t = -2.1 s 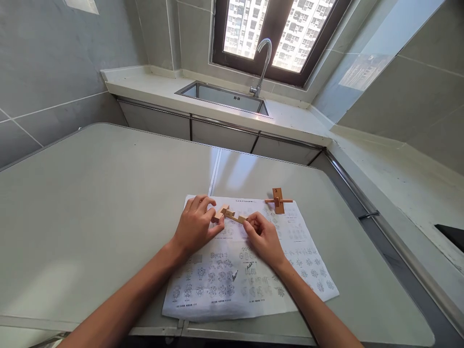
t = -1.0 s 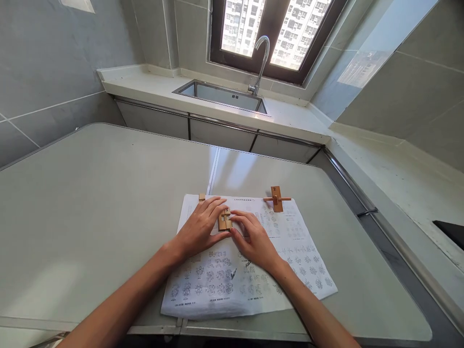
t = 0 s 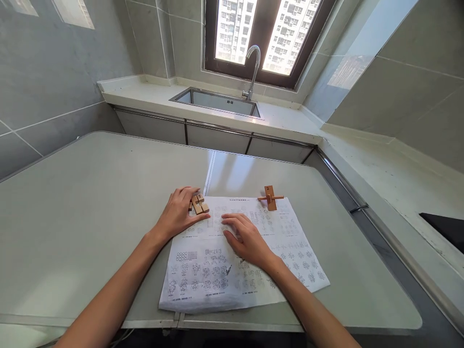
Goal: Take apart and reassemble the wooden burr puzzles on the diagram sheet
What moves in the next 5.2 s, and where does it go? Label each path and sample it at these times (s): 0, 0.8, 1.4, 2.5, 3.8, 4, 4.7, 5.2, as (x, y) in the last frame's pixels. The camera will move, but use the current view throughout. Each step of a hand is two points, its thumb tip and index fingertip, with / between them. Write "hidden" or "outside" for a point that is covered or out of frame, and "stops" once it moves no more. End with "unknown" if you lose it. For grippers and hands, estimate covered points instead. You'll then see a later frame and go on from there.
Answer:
light notched wooden puzzle blocks: (199, 205) (197, 203) (202, 209) (202, 209) (185, 205) stops
flat brown C-notched puzzle slat: (270, 198) (270, 198) (270, 198) (268, 195) (236, 226) (234, 224) (234, 225) (237, 215)
flat brown C-notched puzzle slat: (270, 198) (270, 198) (270, 198) (268, 197) (226, 225) (225, 223) (224, 219) (235, 208)
flat brown slotted puzzle slat: (269, 199) (269, 199) (269, 199) (267, 198) (226, 229) (224, 231) (225, 232) (232, 216)
left hand: (209, 215)/(202, 191) (209, 214)/(199, 193) (209, 211)/(210, 198) (209, 213)/(209, 199) (222, 235)/(239, 217) (226, 242)/(235, 211) (227, 245)/(234, 209) (225, 221)/(232, 209)
right hand: (227, 232)/(220, 225) (228, 231)/(220, 226) (228, 229)/(222, 225) (263, 201)/(266, 200) (234, 240)/(237, 255) (234, 234)/(237, 250) (234, 233)/(235, 243) (237, 225)/(238, 232)

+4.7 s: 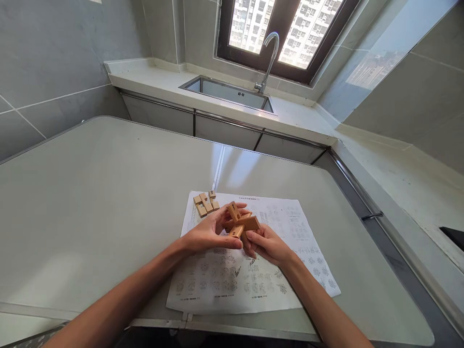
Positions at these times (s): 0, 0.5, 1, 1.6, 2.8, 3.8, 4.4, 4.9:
flat brown C-notched puzzle slat: (247, 224) (251, 214) (249, 216) (248, 216) (240, 234) (230, 213) (230, 206) (230, 206)
flat brown C-notched puzzle slat: (237, 217) (248, 206) (246, 208) (252, 203) (254, 207) (253, 210) (251, 222) (249, 215)
flat brown slotted puzzle slat: (237, 231) (245, 215) (245, 218) hidden (260, 210) (260, 212) (251, 222) (251, 216)
left hand: (242, 247)/(247, 207) (241, 221)/(245, 207) (240, 217)/(242, 212) (235, 210)/(239, 216) (236, 224)/(231, 225) (228, 217)/(225, 221) (239, 225)/(243, 214) (233, 218)/(243, 211)
right hand: (247, 233)/(247, 243) (250, 225)/(250, 232) (250, 227)/(251, 236) (255, 221)/(254, 224) (264, 210)/(259, 211) (272, 204)/(260, 212) (263, 214)/(254, 220) (265, 210)/(245, 206)

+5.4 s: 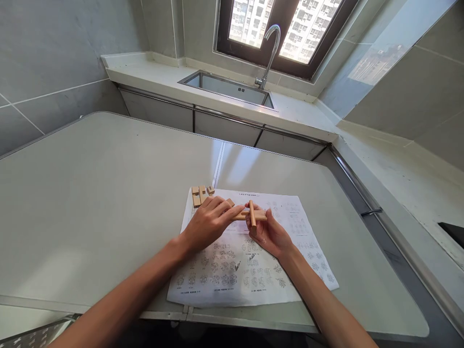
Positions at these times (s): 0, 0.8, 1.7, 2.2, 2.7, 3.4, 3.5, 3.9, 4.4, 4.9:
flat brown slotted puzzle slat: (252, 216) (262, 215) (264, 214) (262, 213) (263, 214) (257, 219) (257, 220) (259, 219) (262, 217) (251, 216)
left hand: (233, 215)/(244, 208) (233, 213)/(242, 207) (236, 217)/(243, 208) (233, 213)/(242, 207) (234, 215)/(241, 209) (240, 226)/(242, 218) (241, 227)/(240, 219) (241, 225)/(239, 221) (238, 219)/(235, 222) (235, 218)/(240, 213)
right hand: (266, 207)/(247, 207) (262, 206)/(254, 204) (263, 211)/(258, 204) (264, 214)/(257, 202) (263, 214)/(258, 204) (256, 217)/(253, 209) (256, 218)/(253, 209) (256, 218)/(254, 210) (258, 216)/(256, 205) (252, 213)/(251, 199)

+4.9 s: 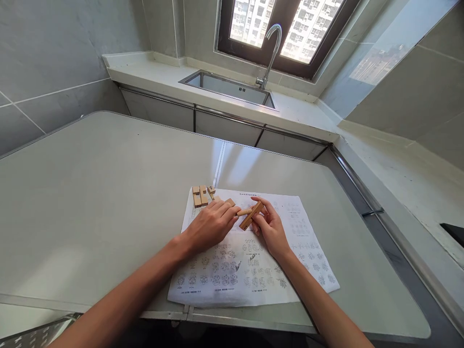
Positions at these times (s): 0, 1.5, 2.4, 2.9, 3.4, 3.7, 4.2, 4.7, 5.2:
flat brown C-notched puzzle slat: (229, 201) (229, 201) (229, 201) (229, 201) (223, 197) (219, 196) (219, 195) (212, 200) (212, 200)
flat brown C-notched puzzle slat: (243, 213) (237, 218) (238, 216) (236, 214) hidden hidden hidden (216, 212) (216, 212)
flat brown slotted puzzle slat: (252, 216) (245, 220) (245, 222) (244, 222) (234, 218) (229, 217) (231, 211) stops
left hand: (236, 217)/(241, 213) (236, 224)/(243, 214) (231, 224)/(247, 218) (235, 228)/(244, 218) (236, 219)/(238, 214) (235, 225)/(238, 216) (230, 217)/(233, 216) (234, 228)/(239, 229) (230, 228)/(237, 233)
right hand: (253, 213)/(251, 199) (248, 217)/(245, 206) (248, 215)/(245, 206) (247, 217)/(244, 209) (242, 223)/(237, 212) (245, 224)/(238, 212) (246, 221)/(239, 212) (242, 221)/(236, 225) (243, 224)/(236, 231)

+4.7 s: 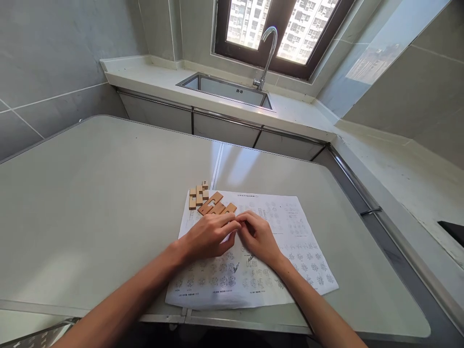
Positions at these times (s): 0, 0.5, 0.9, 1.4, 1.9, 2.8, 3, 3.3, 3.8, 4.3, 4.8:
left hand: (232, 230)/(237, 231) (229, 230)/(235, 235) (186, 198)/(190, 196) (163, 188)/(168, 184) unknown
right hand: (240, 223)/(234, 226) (241, 226)/(234, 233) (245, 227)/(239, 234) (244, 228)/(238, 236) stops

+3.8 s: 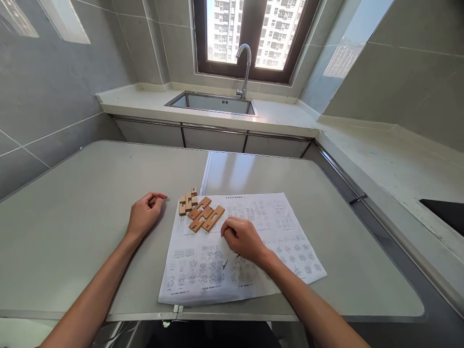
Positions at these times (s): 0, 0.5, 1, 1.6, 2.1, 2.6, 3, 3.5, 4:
light notched wooden puzzle blocks: (188, 202) (188, 202) (188, 202) (188, 202) (188, 202) (191, 190) (187, 191) (199, 194) (236, 215)
left hand: (162, 201)/(166, 200) (166, 202)/(169, 201) (188, 208)/(180, 186) (205, 200)/(200, 174) (205, 197)/(199, 176) (202, 190)/(197, 189) (197, 191)/(190, 189) (194, 179)/(206, 192) (248, 226)/(245, 199)
right hand: (230, 231)/(225, 239) (229, 231)/(224, 239) (229, 231)/(224, 239) (228, 229)/(223, 237) (228, 229)/(223, 236) (228, 228)/(223, 236) (228, 229)/(224, 236) (227, 214)/(219, 217) (245, 197)/(226, 204)

